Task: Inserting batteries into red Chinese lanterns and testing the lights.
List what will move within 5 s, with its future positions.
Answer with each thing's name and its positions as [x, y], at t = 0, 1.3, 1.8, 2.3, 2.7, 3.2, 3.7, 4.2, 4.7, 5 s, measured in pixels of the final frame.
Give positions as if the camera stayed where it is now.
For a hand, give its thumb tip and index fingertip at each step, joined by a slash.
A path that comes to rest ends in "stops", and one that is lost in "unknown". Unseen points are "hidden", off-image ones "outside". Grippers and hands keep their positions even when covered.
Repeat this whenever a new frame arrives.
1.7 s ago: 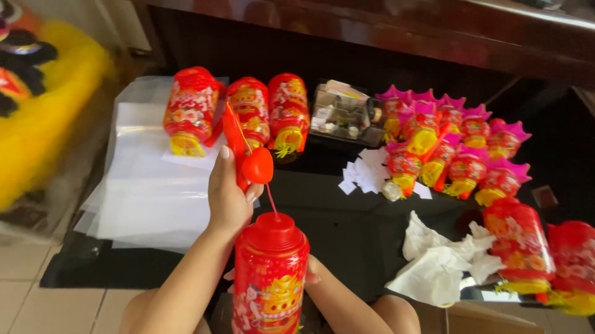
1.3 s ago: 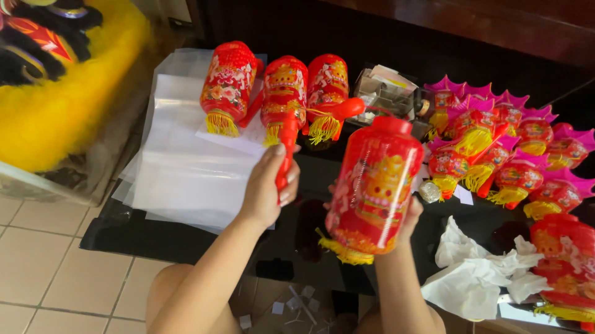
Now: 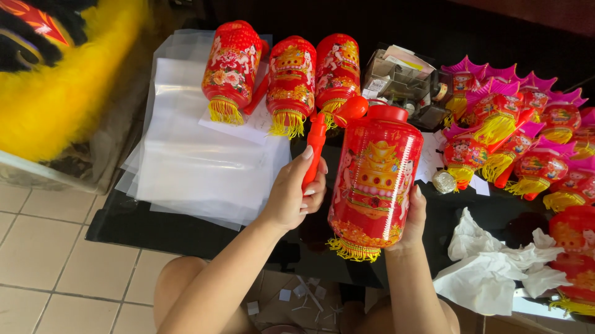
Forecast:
red lantern with yellow tassel: [375, 181] [381, 172] [367, 180] [369, 222] [419, 248] [438, 220] [441, 212] [413, 216] [397, 182] [398, 175]
red lantern handle tube: [313, 156] [309, 153] [311, 160] [349, 191] [357, 202] [364, 199] [356, 210] [351, 188] [314, 156] [305, 144]
small red handle cap with wire: [319, 121] [315, 118] [317, 123] [374, 171] [386, 184] [392, 182] [391, 185] [379, 165] [328, 113] [312, 101]
left hand: [309, 147]/[324, 171] [298, 139]/[320, 155] [306, 141]/[324, 150] [361, 200]/[347, 187] [367, 216]/[363, 211] [368, 211]/[356, 198] [365, 196]/[364, 222] [353, 177]/[355, 198] [310, 139]/[336, 150] [294, 134]/[328, 138]
right hand: [422, 179]/[383, 169] [410, 182]/[395, 164] [372, 181]/[390, 155] [363, 182]/[369, 178] [378, 189]/[376, 189] [386, 185]/[382, 187] [390, 191]/[386, 186] [398, 249]/[421, 187] [414, 198]/[413, 174] [404, 188]/[407, 163]

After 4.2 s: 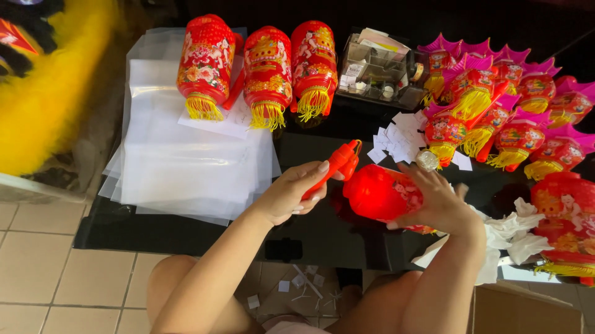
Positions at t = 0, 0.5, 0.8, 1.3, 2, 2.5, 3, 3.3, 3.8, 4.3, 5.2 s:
red lantern with yellow tassel: [395, 196] [376, 165] [378, 157] [382, 154] [375, 172] [360, 175] [357, 172] [358, 146] [356, 146] [345, 149] [390, 148]
red lantern handle tube: [327, 173] [288, 144] [278, 134] [283, 136] [282, 160] [267, 154] [269, 148] [286, 139] [295, 146] [302, 150] [318, 152]
small red handle cap with wire: [352, 148] [298, 101] [280, 90] [287, 92] [280, 146] [260, 135] [260, 124] [285, 96] [296, 102] [292, 112] [321, 127]
left hand: [328, 162]/[333, 183] [282, 128]/[310, 137] [266, 124]/[300, 125] [272, 127]/[307, 128] [271, 172]/[301, 162] [255, 164]/[288, 167] [258, 153]/[292, 145] [278, 136]/[306, 121] [289, 139]/[312, 125] [301, 141]/[315, 130] [317, 166]/[325, 139]
right hand: [383, 230]/[402, 167] [394, 178]/[392, 156] [384, 170]/[387, 146] [375, 185]/[383, 163] [401, 159]/[415, 136] [371, 153]/[407, 187] [367, 157]/[404, 179] [380, 179]/[368, 144] [400, 160]/[361, 143] [367, 171]/[341, 145] [375, 188]/[381, 136]

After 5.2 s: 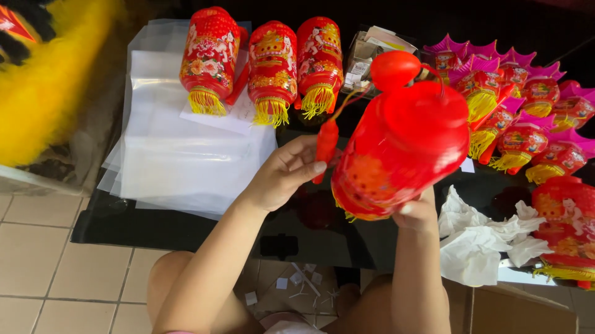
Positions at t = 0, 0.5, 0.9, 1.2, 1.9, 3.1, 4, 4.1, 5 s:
red lantern with yellow tassel: [400, 148] [386, 153] [367, 177] [417, 200] stops
red lantern handle tube: [325, 151] [320, 152] [299, 157] [335, 168] [331, 187] [340, 185] [339, 177] [331, 191] [314, 182]
small red handle cap with wire: [330, 125] [333, 112] [308, 128] [354, 146] [362, 160] [362, 158] [358, 155] [357, 152] [320, 169]
left hand: [325, 165]/[333, 138] [325, 160]/[331, 141] [304, 141]/[304, 146] [343, 179]/[338, 168] [344, 171]/[343, 187] [348, 178]/[345, 176] [349, 180]/[346, 175] [346, 167]/[350, 189] [330, 158]/[334, 166]
right hand: [382, 188]/[389, 136] [376, 198]/[402, 134] [360, 176]/[385, 151] [358, 164]/[360, 168] [356, 164]/[350, 168] [361, 166]/[351, 161] [357, 159]/[346, 163] [357, 156]/[348, 164] [351, 150]/[335, 143]

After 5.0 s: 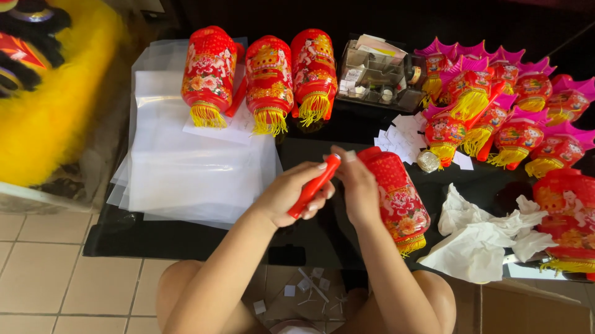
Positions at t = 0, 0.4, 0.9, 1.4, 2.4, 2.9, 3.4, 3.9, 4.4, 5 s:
red lantern handle tube: [313, 187] [333, 210] [324, 199] [310, 193] [267, 161] [287, 164] [310, 178] [323, 183] stops
small red handle cap with wire: [320, 175] [308, 181] [308, 181] [308, 181] [308, 181] [307, 182] [325, 173] [346, 163] stops
AA battery: hidden [349, 183] hidden hidden [371, 135] [373, 126] stops
AA battery: hidden hidden [342, 176] [358, 162] [379, 144] [357, 149] stops
left hand: [327, 163]/[332, 171] [340, 185]/[353, 199] [330, 178]/[342, 191] [316, 160]/[333, 188] [265, 138]/[285, 139] [289, 148]/[303, 147] [315, 182]/[312, 176] [327, 186]/[328, 185] stops
right hand: [348, 155]/[333, 149] [361, 156]/[343, 150] [350, 164]/[335, 163] [375, 147]/[375, 147] [363, 130]/[371, 122] [301, 195]/[310, 186] [311, 179]/[311, 177] [357, 161]/[352, 155] stops

